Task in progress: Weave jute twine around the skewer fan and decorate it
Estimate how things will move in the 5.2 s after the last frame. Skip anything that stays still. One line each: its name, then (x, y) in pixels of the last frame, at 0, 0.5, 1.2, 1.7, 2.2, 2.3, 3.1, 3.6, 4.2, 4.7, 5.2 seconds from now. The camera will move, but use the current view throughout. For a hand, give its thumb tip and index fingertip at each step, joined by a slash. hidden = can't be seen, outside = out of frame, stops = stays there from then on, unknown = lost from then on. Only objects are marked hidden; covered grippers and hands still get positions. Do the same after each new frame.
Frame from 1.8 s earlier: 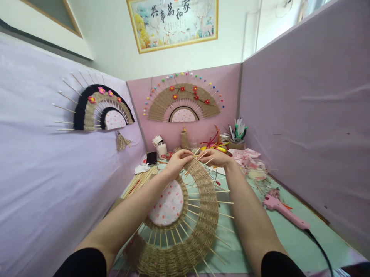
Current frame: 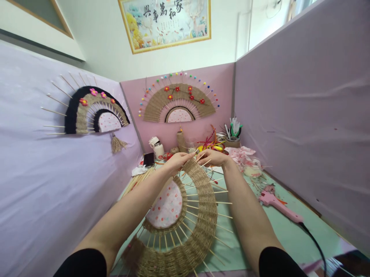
jute-woven skewer fan with black tassel: (181, 218) (180, 218) (176, 220) (174, 219) (173, 221) (173, 221) (175, 214) (174, 214) (171, 208) stops
small ball of jute twine: hidden hidden (214, 202) (213, 201) (211, 200) (211, 200) (211, 199) (210, 196) (208, 195) (210, 186) (209, 185)
left hand: (197, 152)/(194, 161) (197, 157)/(196, 158) (189, 156)/(190, 157) (185, 157)/(186, 158) (175, 177)/(178, 177) (171, 186)/(174, 184) (169, 180)/(170, 179) (166, 180)/(167, 178) (161, 177)/(161, 178) stops
right hand: (199, 164)/(198, 162) (199, 166)/(197, 165) (203, 156)/(205, 156) (198, 172)/(198, 172) (194, 181)/(192, 180) (194, 181)/(192, 180) (202, 164)/(202, 164) (200, 164)/(200, 166) (198, 161)/(194, 170) (199, 162)/(197, 167) (200, 161)/(199, 167)

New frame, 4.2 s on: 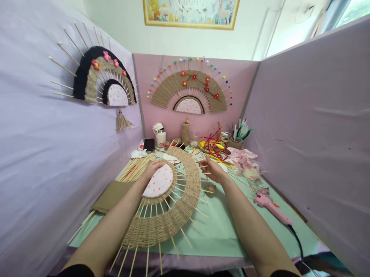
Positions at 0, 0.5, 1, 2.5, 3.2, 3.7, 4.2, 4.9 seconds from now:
small ball of jute twine: (210, 188) (212, 180) (212, 179) (211, 179) (209, 178) (209, 178) stops
right hand: (205, 155)/(198, 162) (206, 155)/(202, 160) (208, 154)/(205, 161) (212, 152)/(208, 158) (214, 151)/(202, 157) (210, 152)/(199, 161) (211, 152)/(203, 161) (212, 152)/(206, 157)

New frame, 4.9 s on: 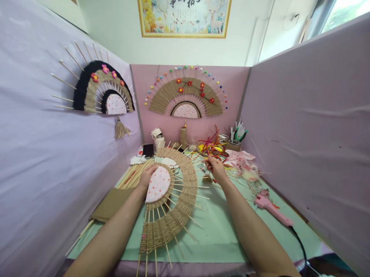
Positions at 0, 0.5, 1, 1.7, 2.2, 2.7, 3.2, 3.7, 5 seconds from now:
jute-woven skewer fan with black tassel: (170, 194) (171, 192) (175, 192) (182, 193) (179, 187) (177, 182) (177, 179) (176, 177) (172, 170)
left hand: (159, 166)/(157, 168) (158, 165)/(156, 169) (160, 166)/(158, 168) (170, 179)/(172, 177) (167, 174)/(168, 172) (164, 172)/(166, 170) (163, 171)/(165, 169) (162, 171)/(164, 168) (158, 168)/(161, 165)
right hand: (209, 155)/(204, 161) (210, 155)/(199, 161) (199, 162)/(198, 167) (202, 162)/(204, 167) (209, 156)/(206, 162) (214, 153)/(206, 161) (214, 152)/(203, 163) (215, 152)/(208, 162) (209, 156)/(200, 163)

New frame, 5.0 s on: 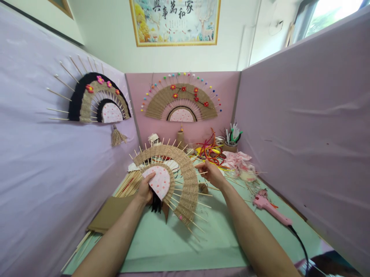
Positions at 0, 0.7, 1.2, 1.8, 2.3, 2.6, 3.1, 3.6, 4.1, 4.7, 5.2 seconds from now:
jute-woven skewer fan with black tassel: (170, 175) (167, 172) (165, 168) (173, 164) (168, 163) (169, 163) (170, 161) (169, 160) (164, 157) stops
small ball of jute twine: (203, 189) (202, 189) (213, 196) (213, 195) (212, 194) (212, 193) (215, 192) (219, 184) (224, 190) (219, 189) (219, 189)
left hand: (156, 174)/(158, 171) (154, 173)/(156, 169) (154, 171)/(154, 167) (163, 170)/(163, 166) (159, 171)/(159, 167) (160, 171)/(161, 168) (166, 176)/(167, 174) (167, 175)/(166, 175) (163, 172)/(162, 170) stops
right hand: (205, 159)/(197, 167) (207, 158)/(202, 167) (208, 160)/(204, 164) (205, 167)/(204, 170) (207, 168)/(200, 164) (206, 164)/(201, 165) (213, 160)/(207, 164) (219, 157)/(214, 160) (221, 156)/(213, 160) (217, 157)/(208, 165) (218, 157)/(208, 164)

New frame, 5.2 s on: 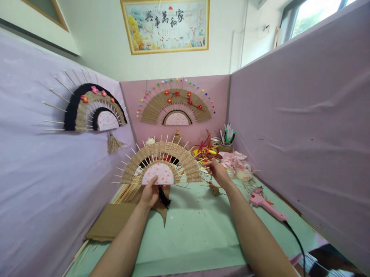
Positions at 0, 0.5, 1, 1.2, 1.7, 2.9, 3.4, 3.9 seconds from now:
right hand: (212, 158)/(204, 166) (210, 159)/(207, 166) (215, 162)/(207, 166) (211, 164)/(201, 170) (211, 164)/(203, 170) (199, 173)/(199, 178) (201, 172)/(199, 176) (207, 168)/(207, 170)

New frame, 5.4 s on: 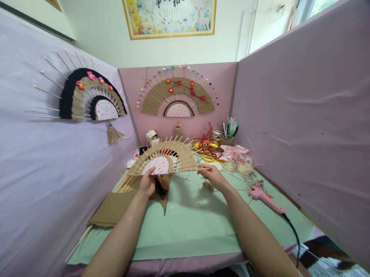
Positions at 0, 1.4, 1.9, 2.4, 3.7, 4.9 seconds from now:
jute-woven skewer fan with black tassel: (162, 156) (165, 160) (165, 159) (164, 160) (158, 155) (164, 170)
small ball of jute twine: (208, 185) (213, 180) (210, 180) (190, 197) (196, 204) (200, 192)
left hand: (156, 167)/(157, 162) (156, 170)/(157, 167) (155, 170)/(157, 166) (154, 169)/(159, 165) (152, 166)/(154, 161) (161, 178)/(158, 185)
right hand: (199, 170)/(198, 174) (210, 161)/(207, 162) (206, 163)/(206, 164) (193, 182)/(191, 181) (201, 207)/(197, 204) (203, 196)/(204, 193)

